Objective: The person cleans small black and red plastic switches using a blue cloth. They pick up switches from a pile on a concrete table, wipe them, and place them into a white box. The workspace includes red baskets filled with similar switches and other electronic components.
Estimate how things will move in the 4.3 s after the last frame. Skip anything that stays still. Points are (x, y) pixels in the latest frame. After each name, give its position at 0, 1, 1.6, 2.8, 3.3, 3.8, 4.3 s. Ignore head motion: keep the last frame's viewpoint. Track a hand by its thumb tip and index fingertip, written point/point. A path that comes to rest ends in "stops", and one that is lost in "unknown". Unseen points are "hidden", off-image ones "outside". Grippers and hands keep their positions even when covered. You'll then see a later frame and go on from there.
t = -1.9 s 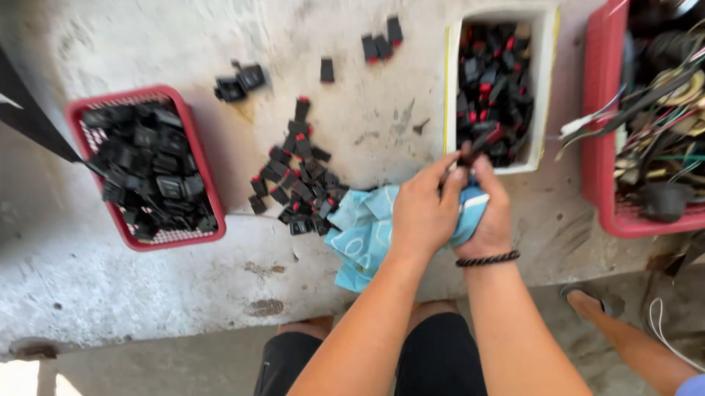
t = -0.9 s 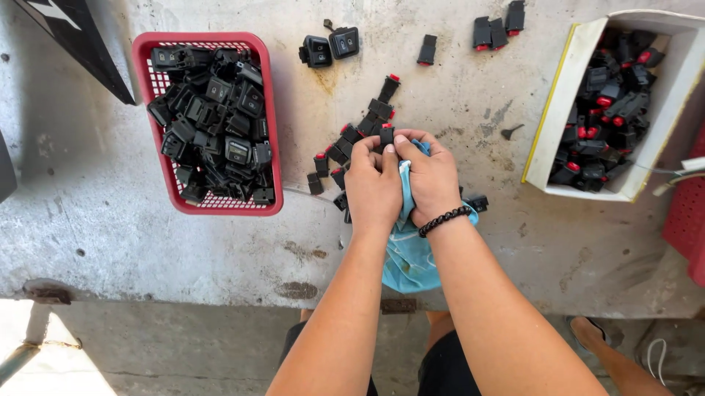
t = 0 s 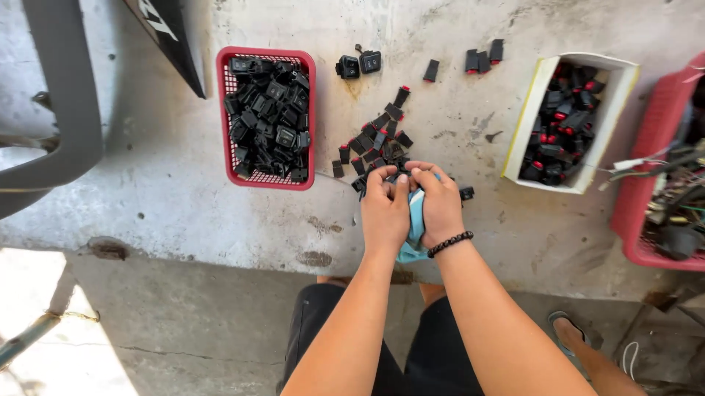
blue cloth: (414, 223) (459, 257) outside outside outside outside outside
black and red switch: (403, 178) (436, 222) (529, 349) outside outside (583, 365) (596, 376)
left hand: (400, 180)/(397, 174) (443, 232)/(448, 220) (530, 366)/(538, 365) outside outside outside/(568, 378) outside
right hand: (414, 172)/(405, 166) (499, 215)/(471, 193) (559, 356)/(545, 317) outside outside outside (622, 369)/(602, 343)

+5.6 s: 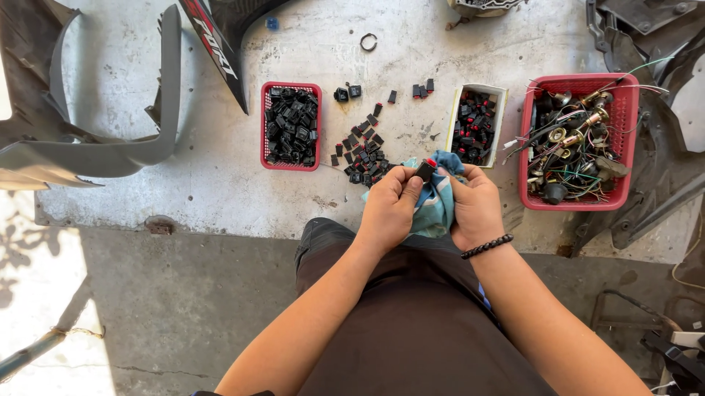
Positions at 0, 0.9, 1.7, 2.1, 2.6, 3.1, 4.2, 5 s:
blue cloth: (435, 200) (440, 206) (441, 195) (436, 200) (439, 203) (445, 198) (442, 212) (439, 214)
black and red switch: (425, 171) (437, 172) (425, 164) (427, 177) (430, 172) (432, 164) (441, 169) (434, 177)
left hand: (416, 178)/(428, 182) (426, 183)/(431, 190) (419, 175)/(425, 187) (427, 183)/(433, 192) (428, 182)/(429, 189) (425, 176)/(433, 188) (433, 184)/(438, 195) (433, 186)/(429, 203)
right hand: (447, 166)/(450, 168) (437, 177)/(442, 169) (471, 146)/(439, 156) (436, 160)/(433, 167) (438, 167)/(436, 166) (457, 164)/(460, 160) (447, 168)/(445, 168) (451, 173)/(442, 175)

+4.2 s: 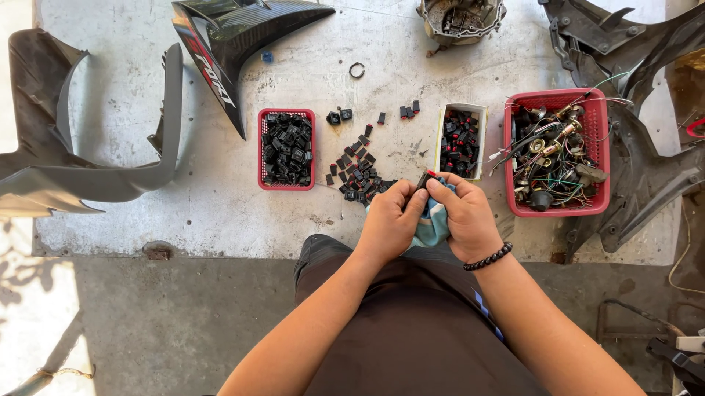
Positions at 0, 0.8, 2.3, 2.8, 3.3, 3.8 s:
blue cloth: (432, 220) (429, 222) (381, 205) (394, 214) (391, 205) (414, 194)
black and red switch: (370, 158) (370, 158) (370, 158) (371, 161) (379, 168) (399, 160)
left hand: (420, 193)/(426, 204) (421, 195)/(418, 211) (418, 163)/(421, 163) (372, 176)/(371, 170) (381, 185)/(381, 183) (402, 179)/(406, 174)
right hand: (433, 178)/(431, 179) (437, 183)/(430, 186) (431, 167)/(425, 169) (377, 175)/(377, 169) (388, 185)/(386, 186) (427, 172)/(419, 176)

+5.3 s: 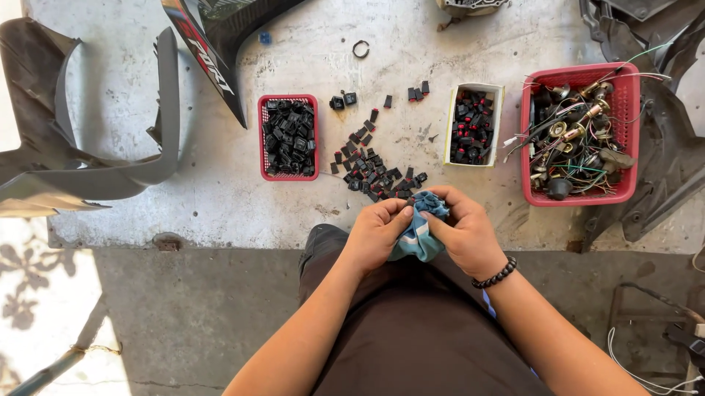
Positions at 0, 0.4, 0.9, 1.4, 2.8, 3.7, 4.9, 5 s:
blue cloth: (420, 228) (423, 226) (430, 230) (434, 228) (437, 219) (445, 213) (436, 210) (431, 210)
black and red switch: (412, 202) (413, 207) (415, 202) (424, 203) (425, 201) (431, 197) (421, 197) (421, 195)
left hand: (408, 209)/(418, 213) (414, 212)/(426, 214) (417, 204)/(426, 204) (427, 206)/(435, 208) (419, 206)/(427, 207) (425, 207)/(433, 206) (419, 203)/(431, 205) (418, 200)/(431, 202)
right hand: (424, 214)/(423, 193) (424, 208)/(420, 202) (448, 221)/(436, 193) (431, 209)/(427, 195) (439, 184)/(438, 187) (453, 186)/(438, 169) (440, 182)/(434, 177) (436, 174)/(431, 178)

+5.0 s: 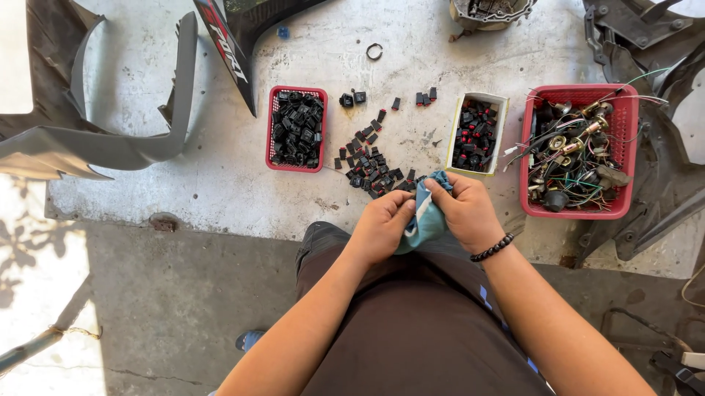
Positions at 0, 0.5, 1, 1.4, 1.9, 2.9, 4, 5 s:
black and red switch: (415, 196) (414, 187) (413, 194) (421, 189) (419, 188) (418, 186) (423, 180) (430, 180)
left hand: (412, 203)/(425, 206) (410, 190)/(423, 198) (409, 197)/(421, 205) (407, 195)/(423, 201) (410, 185)/(417, 212) (415, 194)/(421, 212) (412, 187)/(426, 206) (420, 184)/(430, 206)
right hand: (432, 181)/(427, 184) (420, 182)/(413, 183) (419, 184)/(416, 190) (423, 191)/(422, 176) (457, 168)/(435, 167) (420, 183)/(418, 187) (435, 196)/(433, 171) (444, 181)/(446, 166)

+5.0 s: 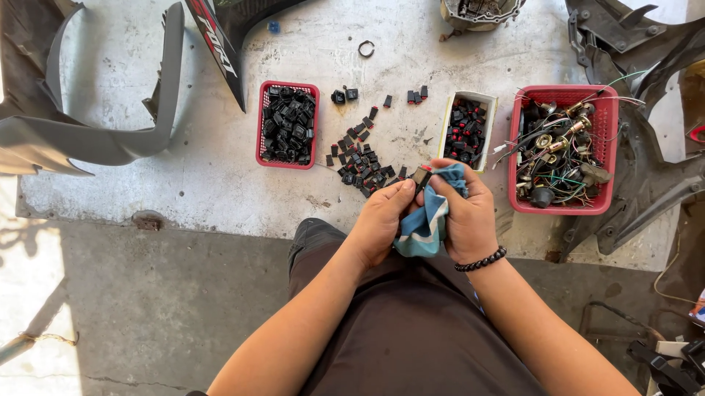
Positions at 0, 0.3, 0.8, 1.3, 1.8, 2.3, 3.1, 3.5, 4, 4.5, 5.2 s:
blue cloth: (428, 217) (429, 225) (416, 204) (378, 199) (383, 209) (374, 207) (396, 185) (431, 194) (447, 208) (438, 231) (436, 240)
black and red switch: (422, 176) (424, 180) (414, 164) (426, 175) hidden hidden hidden hidden hidden hidden hidden
black and red switch: (372, 112) (372, 112) (372, 112) (372, 112) (372, 112) (372, 112) (392, 153) (426, 155) (446, 180) (435, 202) (434, 197)
left hand: (412, 180)/(422, 202) (418, 187)/(430, 204) (408, 167)/(411, 183) (413, 170)/(411, 184) (393, 168)/(395, 165) (369, 159)/(362, 147) (389, 164)/(397, 170) (421, 164)/(429, 171) (436, 190)/(445, 201) (427, 207)/(430, 220) (429, 192)/(423, 213)
right hand: (436, 177)/(437, 161) (431, 198)/(432, 186) (419, 171)/(417, 161) (432, 173)/(429, 177) (400, 168)/(400, 166) (374, 156)/(373, 148) (398, 161)/(390, 161) (454, 158)/(445, 158) (464, 179)/(448, 172) (456, 194)/(444, 193) (440, 204)/(433, 204)

